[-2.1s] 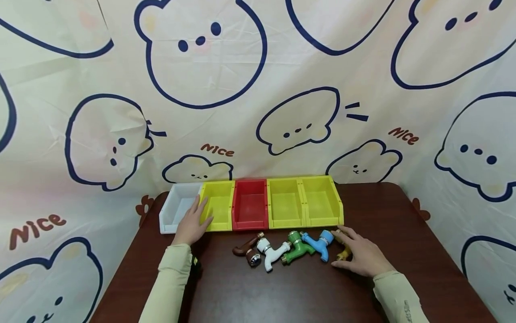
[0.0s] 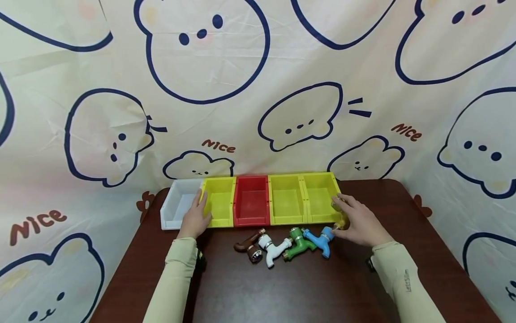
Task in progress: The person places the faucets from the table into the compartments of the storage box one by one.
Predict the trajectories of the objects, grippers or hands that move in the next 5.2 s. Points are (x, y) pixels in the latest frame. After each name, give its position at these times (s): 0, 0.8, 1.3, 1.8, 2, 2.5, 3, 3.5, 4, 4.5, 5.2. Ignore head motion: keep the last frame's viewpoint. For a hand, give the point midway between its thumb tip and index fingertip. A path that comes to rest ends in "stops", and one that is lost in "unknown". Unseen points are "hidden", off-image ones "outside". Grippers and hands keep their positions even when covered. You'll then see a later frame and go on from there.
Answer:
yellow faucet: (341, 222) (334, 200) (330, 195) (324, 192) (322, 190) (319, 193) (317, 197) (316, 199) stops
right hand: (326, 215) (321, 194) (316, 188) (311, 184) (310, 183) (307, 185) (305, 187) (304, 192) (303, 193) stops

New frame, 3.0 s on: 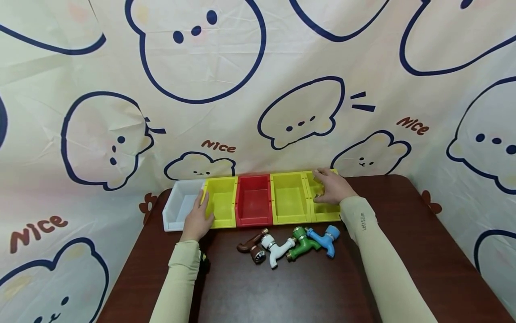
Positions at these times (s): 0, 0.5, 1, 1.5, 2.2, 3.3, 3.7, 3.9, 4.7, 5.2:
right hand: (307, 186) (306, 190) stops

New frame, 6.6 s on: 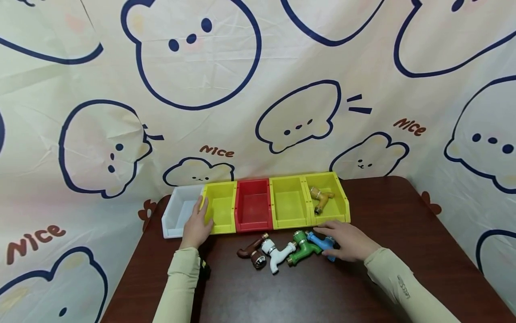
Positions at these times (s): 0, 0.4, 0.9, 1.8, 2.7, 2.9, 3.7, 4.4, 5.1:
blue faucet: (325, 244) (325, 244) (326, 245) (326, 243) (319, 214) (317, 207) (304, 196) (293, 193) (288, 197)
right hand: (313, 242) (315, 249) (317, 252) (320, 250) (311, 223) (310, 215) (297, 203) (286, 200) (281, 201)

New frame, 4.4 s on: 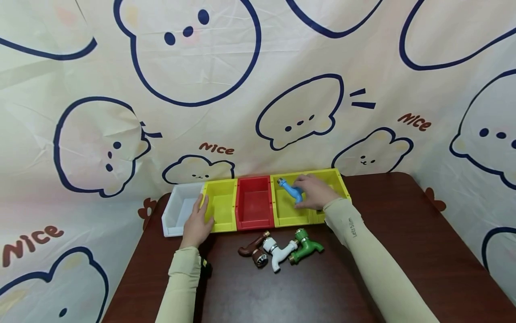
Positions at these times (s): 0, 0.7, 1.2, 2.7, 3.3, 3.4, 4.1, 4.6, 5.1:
blue faucet: (294, 191) (290, 194) (287, 194) (287, 200) stops
right hand: (287, 198) (282, 199) (280, 199) (281, 206) stops

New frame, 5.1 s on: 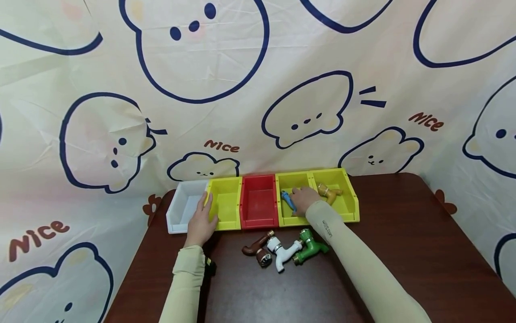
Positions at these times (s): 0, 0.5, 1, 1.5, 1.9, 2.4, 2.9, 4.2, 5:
left hand: (209, 204) (209, 204) (209, 204) (209, 205) (209, 205) (209, 204) (209, 204) (209, 205) (248, 197)
right hand: (287, 206) (286, 207) (285, 207) (286, 208) (287, 210) (290, 189) (322, 173) (339, 176) (339, 176)

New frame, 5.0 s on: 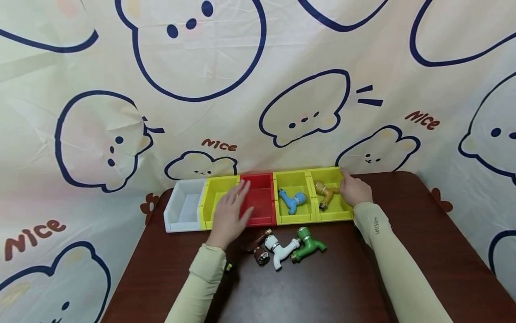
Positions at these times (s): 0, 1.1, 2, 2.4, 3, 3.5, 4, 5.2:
green faucet: (308, 245) (308, 245) (312, 246) (313, 247) (311, 243) (314, 246) (313, 239) (277, 194)
left hand: (245, 196) (311, 249) (309, 248) (310, 249) (309, 246) (314, 248) (314, 240) (275, 197)

